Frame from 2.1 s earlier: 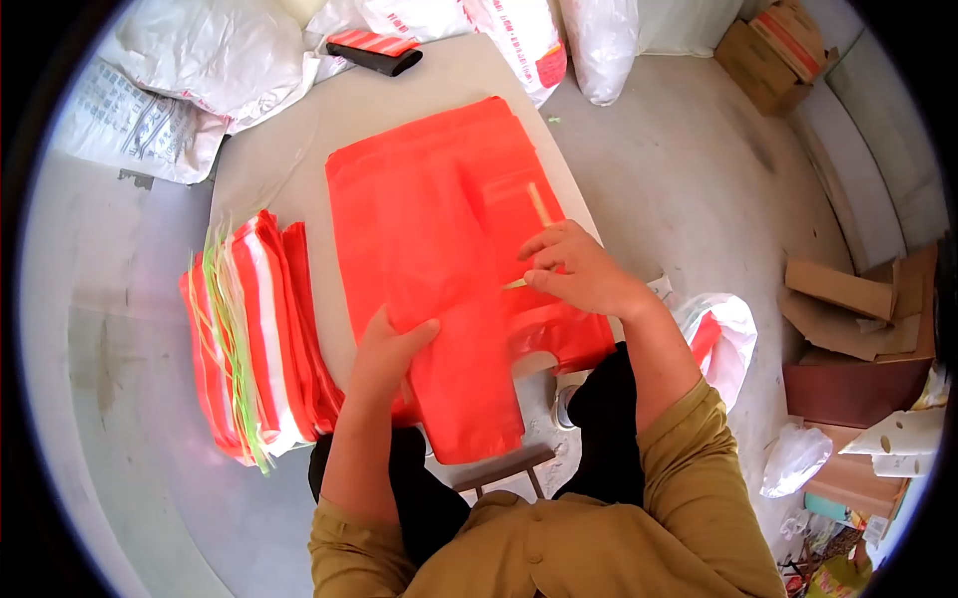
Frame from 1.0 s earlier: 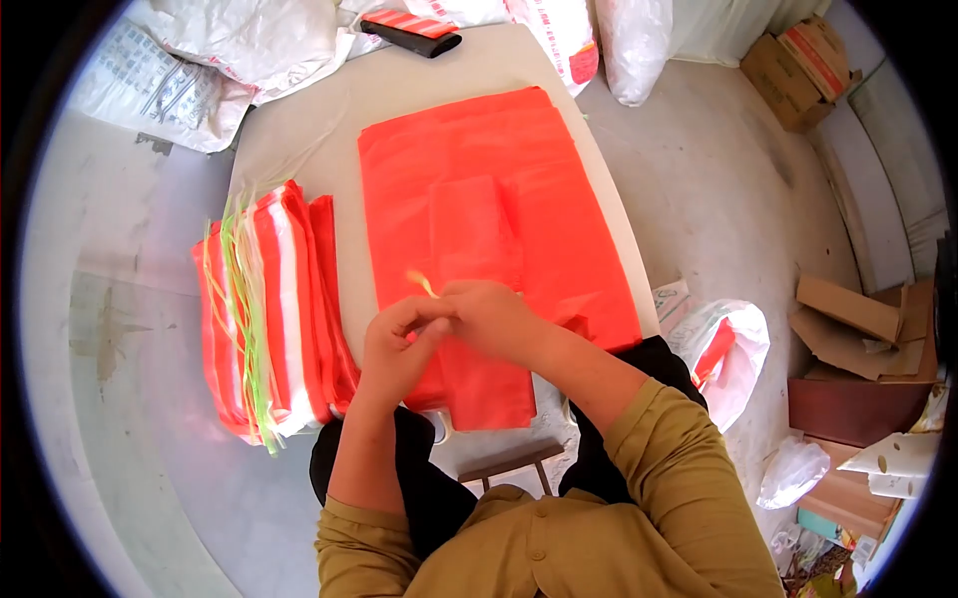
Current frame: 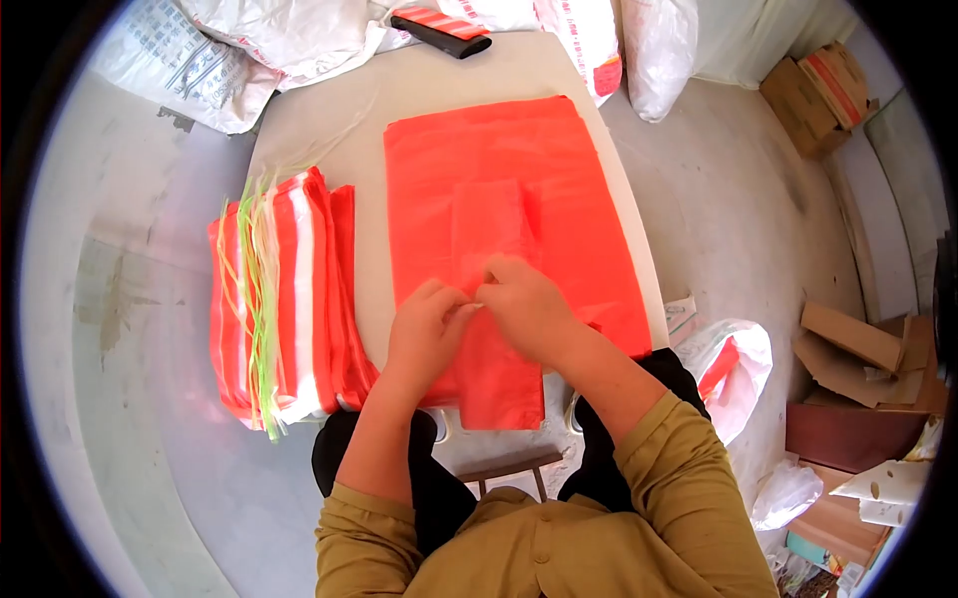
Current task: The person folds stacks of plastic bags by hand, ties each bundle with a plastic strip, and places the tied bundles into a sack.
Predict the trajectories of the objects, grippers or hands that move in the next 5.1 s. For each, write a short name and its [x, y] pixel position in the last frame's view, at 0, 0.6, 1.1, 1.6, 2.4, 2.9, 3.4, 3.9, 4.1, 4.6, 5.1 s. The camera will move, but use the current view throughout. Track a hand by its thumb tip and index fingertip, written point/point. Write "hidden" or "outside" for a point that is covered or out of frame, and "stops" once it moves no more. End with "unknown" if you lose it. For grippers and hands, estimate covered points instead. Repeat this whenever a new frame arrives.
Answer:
folded bundle of red plastic bags: [494, 247] [494, 247] [494, 247] [494, 247] [494, 247] [494, 247] [494, 247] [486, 300] [448, 314] [428, 323] [494, 375]
yellow-green plastic strip: [473, 305] [464, 300] [447, 306] [473, 323] [452, 278] [448, 298] [450, 302] [467, 305] [446, 311] [444, 347] [499, 409]
left hand: [470, 307]/[465, 304] [422, 302]/[420, 303] [421, 303]/[414, 304] [456, 315]/[462, 310] [455, 302]/[452, 302] [448, 303]/[445, 301] [431, 295]/[427, 289] [461, 306]/[449, 283] [396, 284]/[444, 279] [348, 292]/[396, 262] [418, 315]/[430, 274]
right hand: [487, 302]/[481, 292] [499, 293]/[508, 293] [460, 300]/[480, 313] [463, 314]/[470, 312] [469, 301]/[461, 294] [465, 302]/[456, 298] [470, 320]/[465, 314] [502, 288]/[514, 234] [500, 278]/[504, 224] [466, 344]/[453, 320] [511, 455]/[514, 379]

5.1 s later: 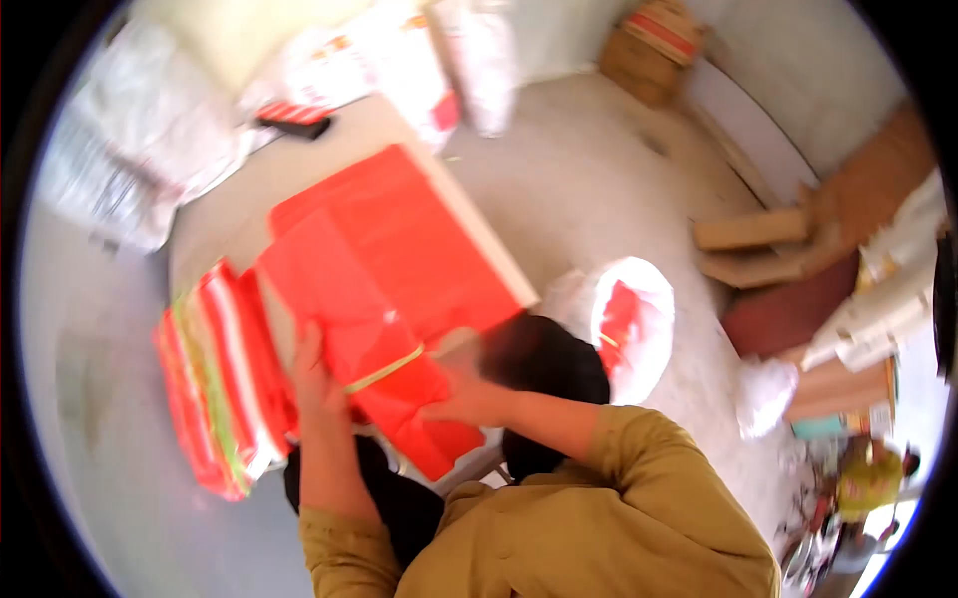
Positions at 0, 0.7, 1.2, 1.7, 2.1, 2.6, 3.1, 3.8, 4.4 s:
folded bundle of red plastic bags: [371, 344] [625, 335] [621, 334] [623, 332] [623, 331] [623, 331] [623, 331] [623, 331] [614, 328]
yellow-green plastic strip: [385, 369] [627, 330] [621, 329] [617, 338] [618, 333] [618, 333] [618, 333] [618, 333] [608, 333]
open white woven sack: [623, 329] [623, 329] [623, 329] [623, 329] [623, 329] [618, 330] [621, 331] [617, 331] [610, 299]
left hand: [310, 320]/[315, 296] [302, 335]/[334, 309] [279, 360]/[308, 332] [282, 365]/[311, 341] [277, 372]/[305, 347] [283, 373]/[311, 349] [284, 370]/[311, 348] [283, 370]/[309, 349] [297, 369]/[315, 354]
right hand: [420, 416]/[402, 357] [609, 358]/[611, 344] [602, 353]/[611, 340] [580, 383]/[576, 377] [612, 389]/[614, 396] [623, 388]/[621, 389] [589, 393]/[590, 393] [576, 397]/[579, 392] [617, 332]/[617, 329]

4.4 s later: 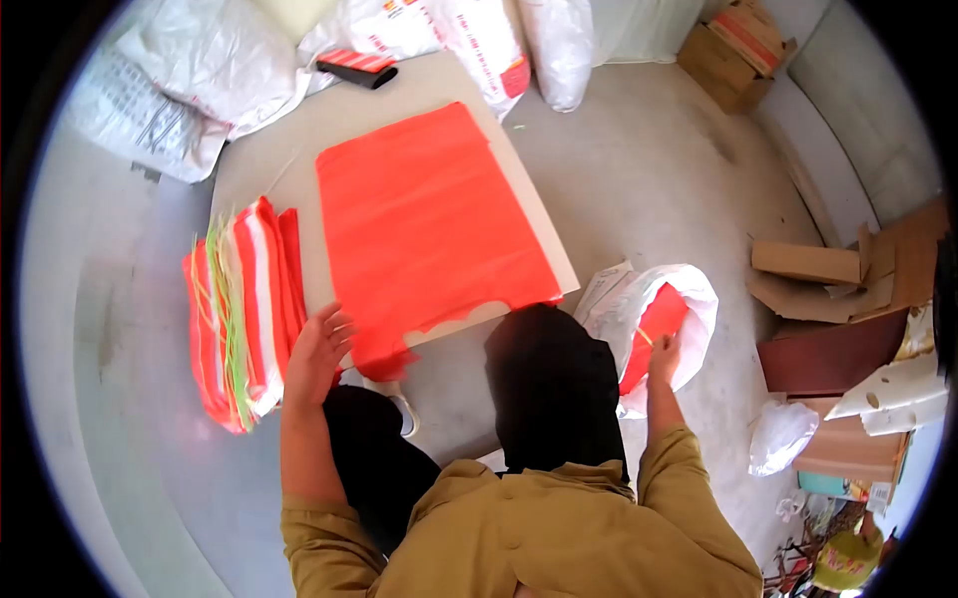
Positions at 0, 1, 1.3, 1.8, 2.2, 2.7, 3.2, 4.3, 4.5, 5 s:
folded bundle of red plastic bags: [653, 332] [660, 303] stops
left hand: [316, 318]/[339, 304] [354, 340]/[349, 315] [367, 348]/[362, 314] [366, 334]/[355, 315] [387, 329]/[378, 303] [402, 296]/[403, 270] [393, 280]/[398, 268] [310, 279]/[322, 276] [314, 277]/[322, 275] [354, 353]/[332, 314]
right hand: [655, 337]/[656, 334] [431, 253]/[421, 225] [433, 235]/[427, 206] [436, 271]/[412, 249] [466, 283]/[440, 273] [452, 263]/[446, 258] [452, 259]/[431, 252] [429, 232]/[427, 240] [433, 227]/[433, 238] [455, 301]/[444, 300]

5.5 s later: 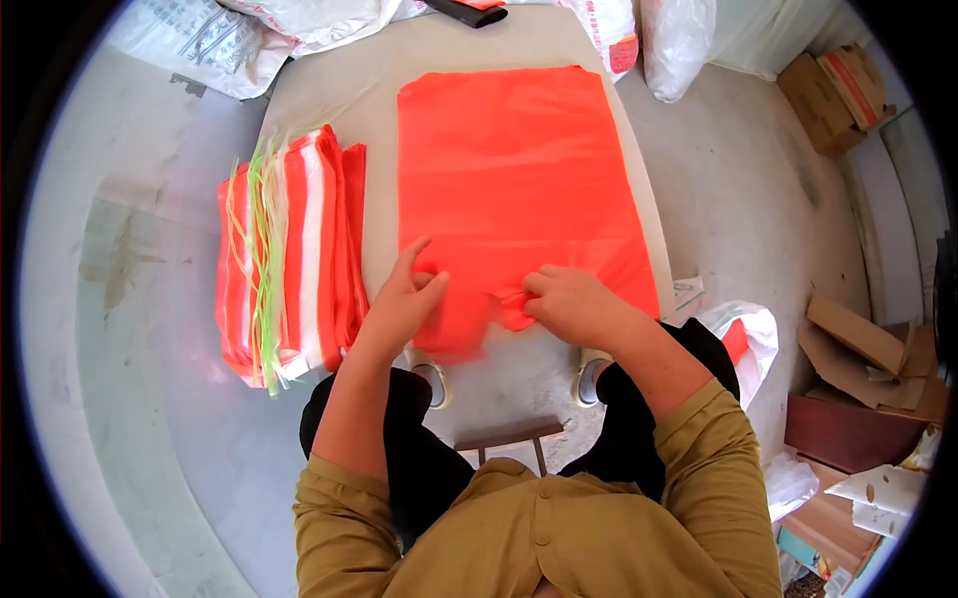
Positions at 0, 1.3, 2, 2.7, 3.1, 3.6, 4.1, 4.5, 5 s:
batch of red plastic bags: [516, 200] [521, 180] [532, 179] [525, 183] [516, 178] stops
left hand: [443, 279]/[426, 242] [509, 271]/[512, 249] [503, 252]/[510, 244] [497, 303]/[526, 282] [499, 306]/[528, 282] [505, 304]/[526, 286] [507, 301]/[520, 289] [506, 294]/[518, 275] [512, 272]/[507, 250]
right hand: [547, 315]/[539, 312] [578, 236]/[570, 222] [628, 209]/[639, 187] [607, 264]/[588, 255] [549, 244]/[536, 227] [538, 248]/[534, 230] [540, 244]/[529, 227] [547, 265]/[534, 251] [535, 264]/[528, 244]

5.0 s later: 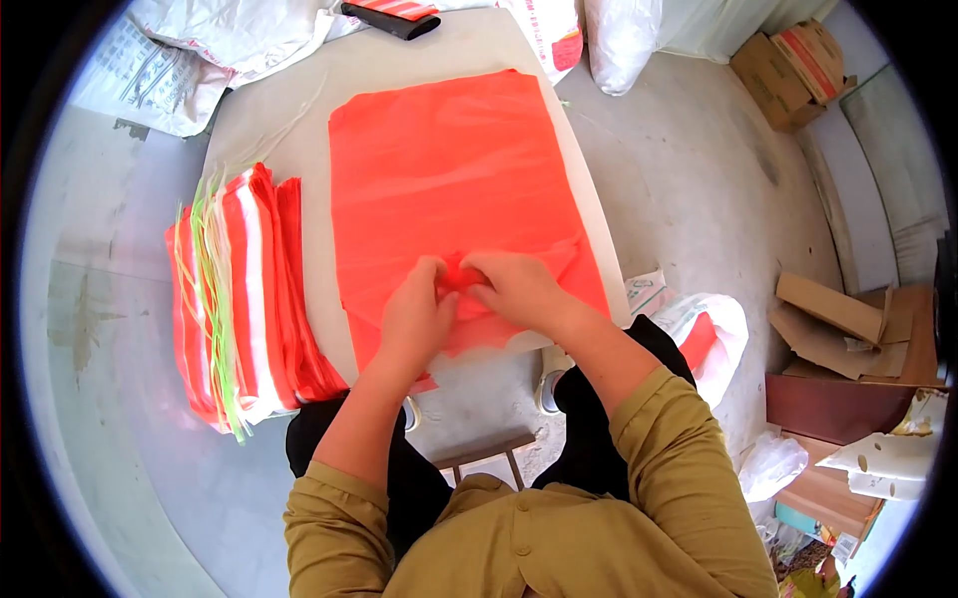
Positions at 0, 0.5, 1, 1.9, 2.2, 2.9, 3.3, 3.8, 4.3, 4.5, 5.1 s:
batch of red plastic bags: [452, 194] [448, 189] [448, 191] [447, 190] [446, 182] [455, 236] [452, 212] [450, 213] [457, 218] [453, 222] [442, 232]
left hand: [452, 299]/[445, 277] [449, 313]/[453, 281] [438, 307]/[437, 291] [424, 302]/[440, 268] [383, 288]/[375, 249] [397, 358]/[384, 345] [390, 317]/[381, 321] [388, 295]/[379, 303] [384, 290]/[368, 304] [382, 292]/[370, 305] [379, 306]/[365, 303]
right hand: [475, 288]/[467, 267] [487, 274]/[478, 266] [489, 310]/[464, 285] [485, 284]/[465, 270] [488, 262]/[470, 252] [518, 321]/[513, 316] [500, 270]/[508, 268] [542, 259]/[539, 225] [507, 312]/[483, 271] [501, 319]/[476, 274] [447, 257]/[448, 218]

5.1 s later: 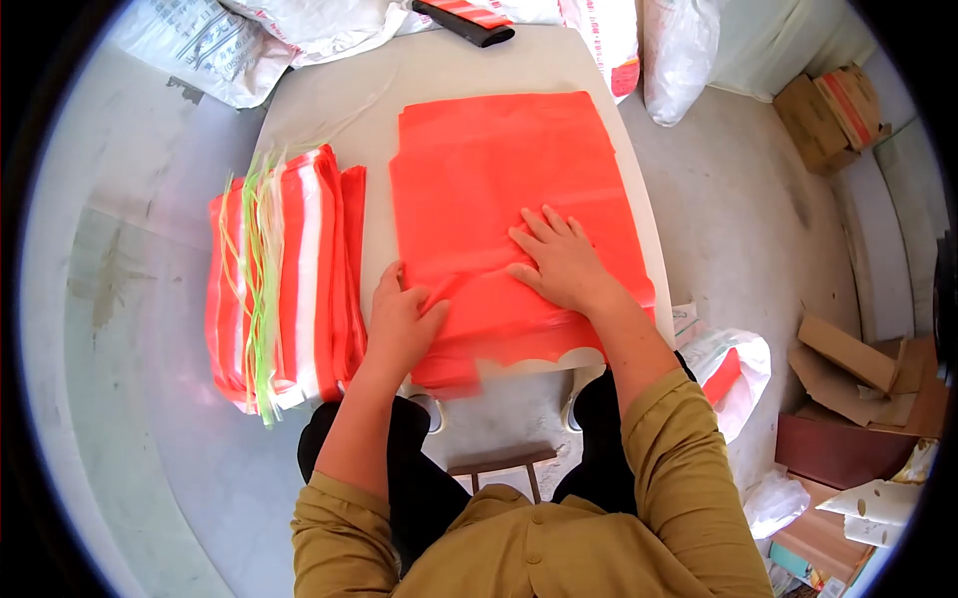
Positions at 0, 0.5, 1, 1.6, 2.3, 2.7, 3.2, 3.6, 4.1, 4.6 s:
left hand: [441, 306]/[426, 302] [443, 310]/[431, 310] [435, 304]/[418, 306] [448, 335]/[460, 293] [413, 297]/[414, 284] [415, 273]/[404, 241] [410, 266]/[403, 239] [411, 267]/[403, 236] [411, 301]/[409, 265] [407, 312]/[422, 274]
right hand: [514, 268]/[517, 230] [483, 268]/[479, 241] [563, 321]/[540, 279] [599, 304]/[567, 275] [635, 270]/[630, 264] [623, 224]/[627, 206] [619, 235]/[615, 212] [622, 238]/[616, 214] [631, 281]/[623, 231] [637, 276]/[614, 242]

